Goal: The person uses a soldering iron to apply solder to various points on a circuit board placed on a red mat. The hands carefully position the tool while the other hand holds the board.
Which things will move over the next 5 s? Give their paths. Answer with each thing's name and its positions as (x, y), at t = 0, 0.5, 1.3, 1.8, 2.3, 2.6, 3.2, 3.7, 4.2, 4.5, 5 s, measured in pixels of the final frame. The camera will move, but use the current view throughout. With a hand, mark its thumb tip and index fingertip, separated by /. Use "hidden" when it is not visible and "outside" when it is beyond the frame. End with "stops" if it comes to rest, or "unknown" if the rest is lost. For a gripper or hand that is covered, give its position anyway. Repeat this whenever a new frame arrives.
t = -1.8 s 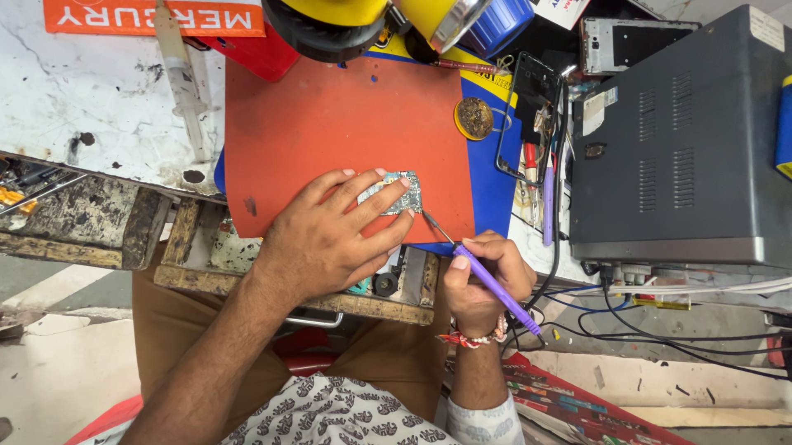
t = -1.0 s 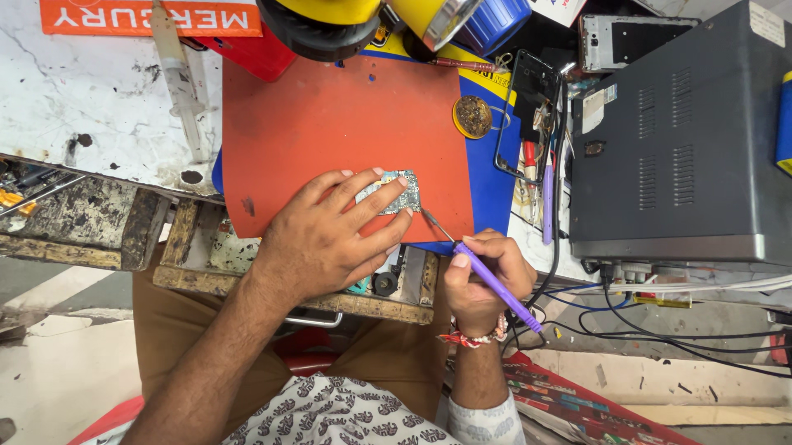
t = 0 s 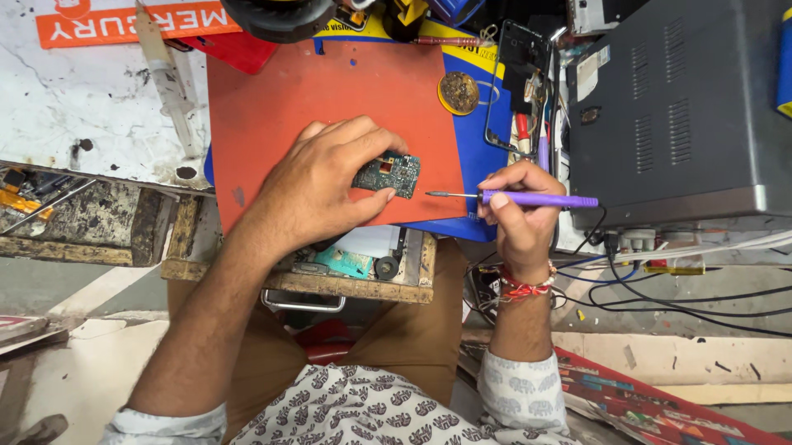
purple soldering iron: (514, 198) (504, 212) (502, 209) (506, 208) (504, 210) (504, 211) (498, 222) stops
right hand: (497, 195)/(491, 189) (476, 201)/(478, 195) (474, 196)/(475, 193) (479, 197)/(480, 192) (475, 197)/(478, 194) (476, 199)/(479, 195) (470, 206)/(476, 201) stops

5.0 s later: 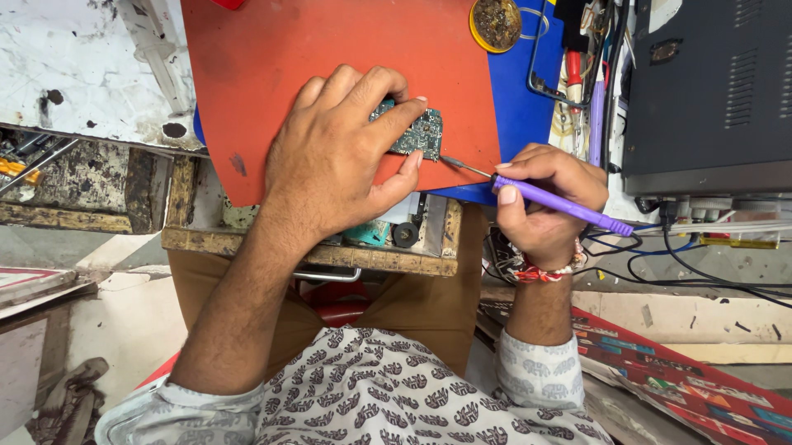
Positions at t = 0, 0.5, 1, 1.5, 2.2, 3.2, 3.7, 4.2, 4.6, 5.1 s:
purple soldering iron: (537, 194) (534, 197) (535, 196) (537, 196) (541, 195) (539, 195) (539, 195) (555, 191) (550, 190) (545, 191)
left hand: (411, 159)/(416, 108) (410, 159)/(416, 108) (412, 160)/(415, 110) (412, 159)/(415, 108) (412, 159)/(414, 109) (412, 160)/(415, 110) (412, 160)/(415, 110) (411, 160)/(416, 108) (411, 163)/(430, 113) (412, 162)/(431, 113)

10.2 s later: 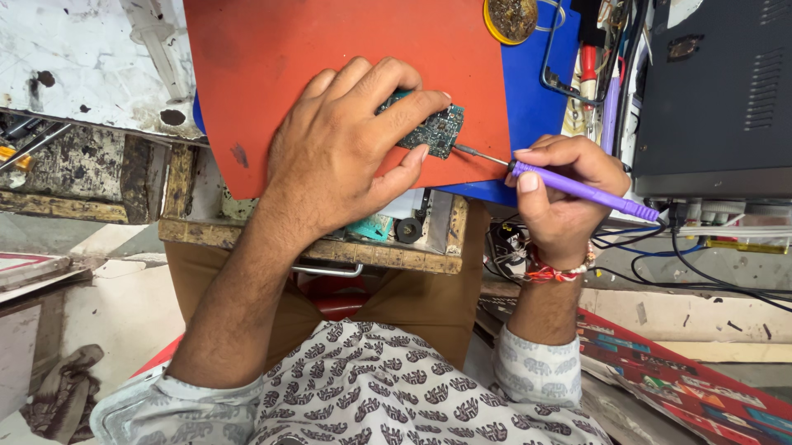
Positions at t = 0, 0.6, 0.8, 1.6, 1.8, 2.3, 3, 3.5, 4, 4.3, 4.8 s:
purple soldering iron: (557, 180) (557, 181) (557, 181) (556, 181) (557, 181) (556, 180) (557, 179) (557, 179) (556, 180) (557, 178) (581, 165)
right hand: (522, 160)/(527, 157) (523, 161)/(526, 158) (521, 160)/(526, 157) (522, 161)/(527, 156) (522, 160)/(526, 159) (521, 160)/(525, 157) (523, 159)/(527, 158) (523, 159)/(526, 156) (522, 160)/(525, 159) (523, 158)/(526, 156) (561, 144)/(565, 137)

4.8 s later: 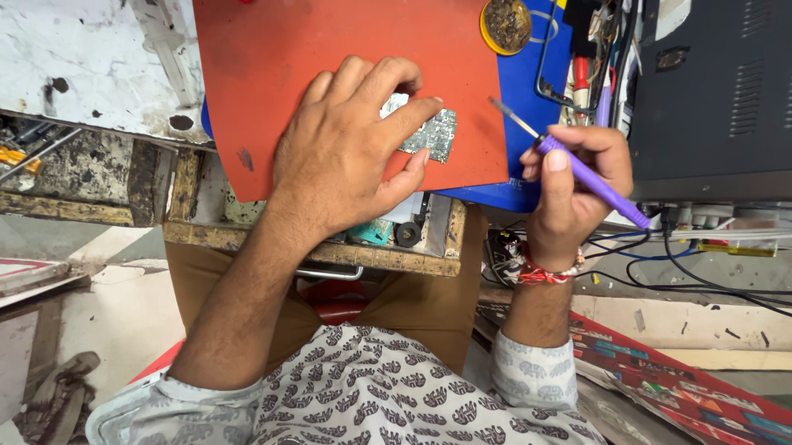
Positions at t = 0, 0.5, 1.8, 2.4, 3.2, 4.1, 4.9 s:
purple soldering iron: (574, 167) (593, 70) (573, 156) (551, 175) (552, 173) (554, 170) (560, 170)
right hand: (555, 148)/(559, 141) (572, 46)/(579, 43) (557, 145)/(551, 133) (521, 167)/(524, 149) (525, 163)/(526, 147) (529, 157)/(525, 145) (541, 158)/(536, 148)

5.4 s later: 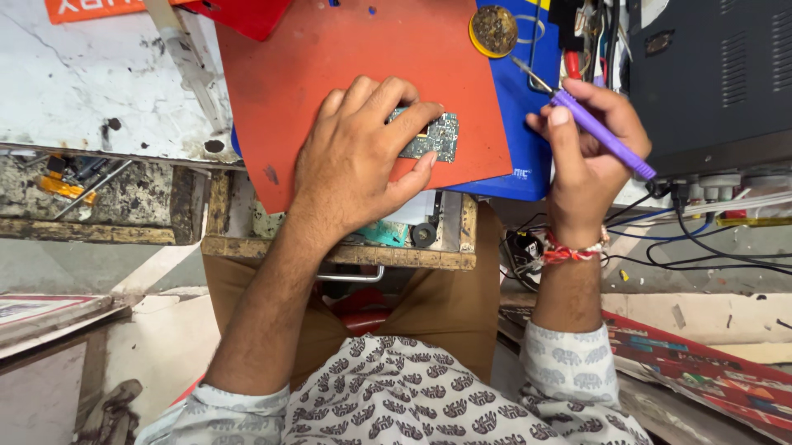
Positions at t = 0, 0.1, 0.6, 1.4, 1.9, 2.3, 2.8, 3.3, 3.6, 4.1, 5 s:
purple soldering iron: (587, 120) (593, 100) (583, 43) (606, 65) (603, 72) (600, 73) (603, 75) (598, 75) (619, 70) (542, 188) (487, 213)
small green circuit board: (423, 133) (422, 134) (426, 127) (450, 126) (435, 128) (436, 132) (433, 129) (430, 136) (425, 134) (424, 130) (411, 118)
left hand: (426, 160)/(431, 115) (426, 159)/(432, 114) (418, 158)/(438, 104) (414, 151)/(481, 99) (399, 150)/(467, 103) (406, 146)/(470, 111) (395, 145)/(449, 103) (393, 153)/(452, 111) (387, 159)/(452, 106) (404, 132)/(437, 104) outside/(475, 41)
right hand: (561, 103)/(571, 86) (564, 80)/(572, 68) (552, 26)/(559, 24) (570, 40)/(577, 31) (569, 50)/(575, 43) (566, 50)/(572, 44) (568, 53)/(574, 45) (561, 56)/(565, 54) (586, 43)/(594, 36) (523, 172)/(541, 153) (477, 189)/(483, 177)

